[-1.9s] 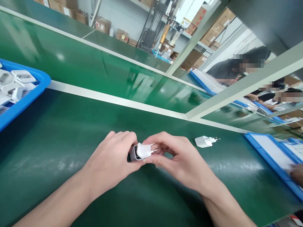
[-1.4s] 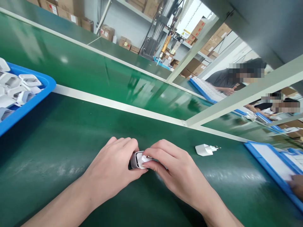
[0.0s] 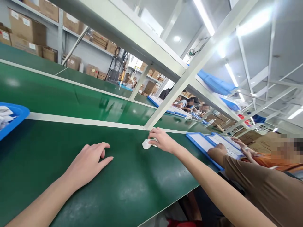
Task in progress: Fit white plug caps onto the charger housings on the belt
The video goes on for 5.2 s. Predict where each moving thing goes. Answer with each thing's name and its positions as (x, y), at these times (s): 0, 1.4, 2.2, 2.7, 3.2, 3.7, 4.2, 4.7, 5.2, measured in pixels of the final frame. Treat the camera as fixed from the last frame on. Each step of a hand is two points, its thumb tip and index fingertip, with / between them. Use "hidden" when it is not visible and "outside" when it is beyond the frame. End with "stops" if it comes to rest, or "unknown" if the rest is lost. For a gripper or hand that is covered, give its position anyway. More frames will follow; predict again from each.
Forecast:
white charger housing: hidden hidden hidden (78, 145) (78, 145) (80, 147) (82, 149) (84, 154) (83, 156)
white plug cap: hidden hidden hidden hidden hidden (96, 138) (100, 136) (89, 149) (86, 151)
left hand: (111, 155)/(109, 151) outside (76, 145)/(90, 147) outside outside (100, 136)/(95, 136) (88, 152)/(83, 150) (91, 157)/(85, 154) (91, 156)/(87, 154)
right hand: (147, 141)/(149, 140) (94, 138)/(94, 128) (97, 133)/(98, 127) (98, 138)/(96, 132) (101, 139)/(97, 135) (98, 145)/(95, 135) (101, 135)/(96, 137) (91, 146)/(89, 148) (89, 146)/(89, 150)

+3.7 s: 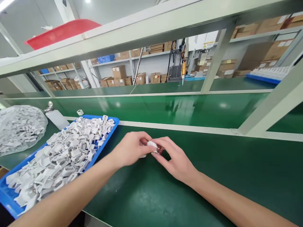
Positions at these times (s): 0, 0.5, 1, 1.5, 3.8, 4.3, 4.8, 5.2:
white charger housing: (143, 152) (145, 154) (147, 159) (147, 161) hidden hidden hidden hidden
white plug cap: (152, 146) (157, 144) (147, 154) (145, 156) hidden hidden hidden hidden
white charger housing: (80, 112) (80, 112) (80, 112) (80, 112) (80, 112) (111, 110) (107, 143) (106, 153)
left hand: (154, 144)/(152, 143) (150, 158)/(147, 155) (152, 163)/(147, 159) (152, 163)/(149, 159) (130, 175)/(130, 165) unknown
right hand: (155, 152)/(151, 142) (157, 143)/(154, 144) (150, 152)/(149, 154) (148, 152)/(148, 156) unknown

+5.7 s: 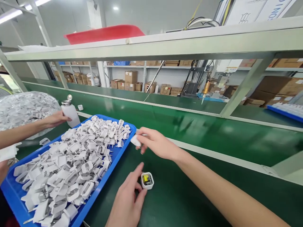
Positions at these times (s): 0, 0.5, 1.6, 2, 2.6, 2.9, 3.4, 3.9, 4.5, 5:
white charger housing: (147, 181) (161, 178) (160, 180) (161, 181) (261, 217) outside hidden hidden hidden hidden
white plug cap: (136, 141) (165, 167) (163, 185) (162, 185) (234, 190) outside hidden hidden hidden hidden
white charger housing: (80, 107) (80, 107) (80, 107) (80, 107) (80, 107) (80, 107) (80, 107) (80, 107) (127, 114) (132, 160)
left hand: (142, 187)/(144, 168) (156, 188)/(154, 172) (160, 189)/(163, 185) (161, 189)/(164, 185) (161, 197)/(157, 194) (162, 211)/(158, 200) (156, 215)/(158, 211) unknown
right hand: (135, 137)/(137, 143) (171, 170)/(165, 161) (164, 181)/(166, 186) (163, 180)/(169, 190) (240, 195)/(246, 196) outside (252, 182)/(244, 176) (131, 119)/(133, 115) (127, 115)/(127, 111) (137, 156)/(131, 150)

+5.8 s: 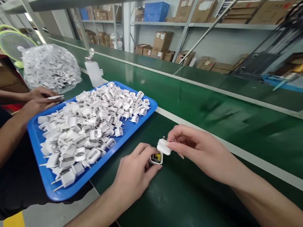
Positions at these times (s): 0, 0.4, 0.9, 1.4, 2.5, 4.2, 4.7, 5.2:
white charger housing: (156, 158) (158, 164) (158, 164) (155, 163) outside hidden hidden hidden
white plug cap: (164, 146) (163, 159) (168, 154) (161, 162) (271, 219) hidden hidden hidden
white charger housing: hidden (118, 81) (118, 81) (118, 81) (118, 81) (118, 81) (149, 91) (157, 129)
left hand: (155, 165)/(159, 158) (159, 171)/(157, 162) (159, 171)/(157, 164) (160, 169)/(157, 164) (162, 186)/(157, 172) unknown
right hand: (165, 140)/(168, 146) (164, 158)/(165, 159) (169, 152)/(161, 142) (165, 161)/(160, 164) (281, 225)/(275, 222) (180, 114)/(176, 110) (152, 96)/(146, 92) (157, 143)/(170, 144)

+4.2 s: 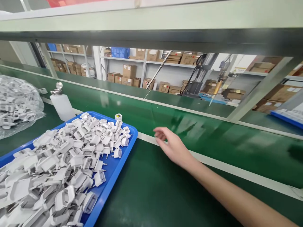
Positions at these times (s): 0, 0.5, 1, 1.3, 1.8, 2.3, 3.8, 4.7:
white charger housing: (118, 117) (124, 118) (146, 174) (148, 198) (161, 213) (176, 216) (200, 200) (196, 201)
white plug cap: (117, 153) (117, 153) (117, 153) (117, 152) (146, 162) (172, 200) (209, 196) (194, 203)
right hand: (157, 138)/(152, 134) (128, 121)/(122, 118) (143, 178)/(155, 174) (121, 152)/(126, 152) (145, 169)/(154, 168) (188, 202)/(178, 192) (208, 185)/(208, 182) (206, 195)/(209, 207)

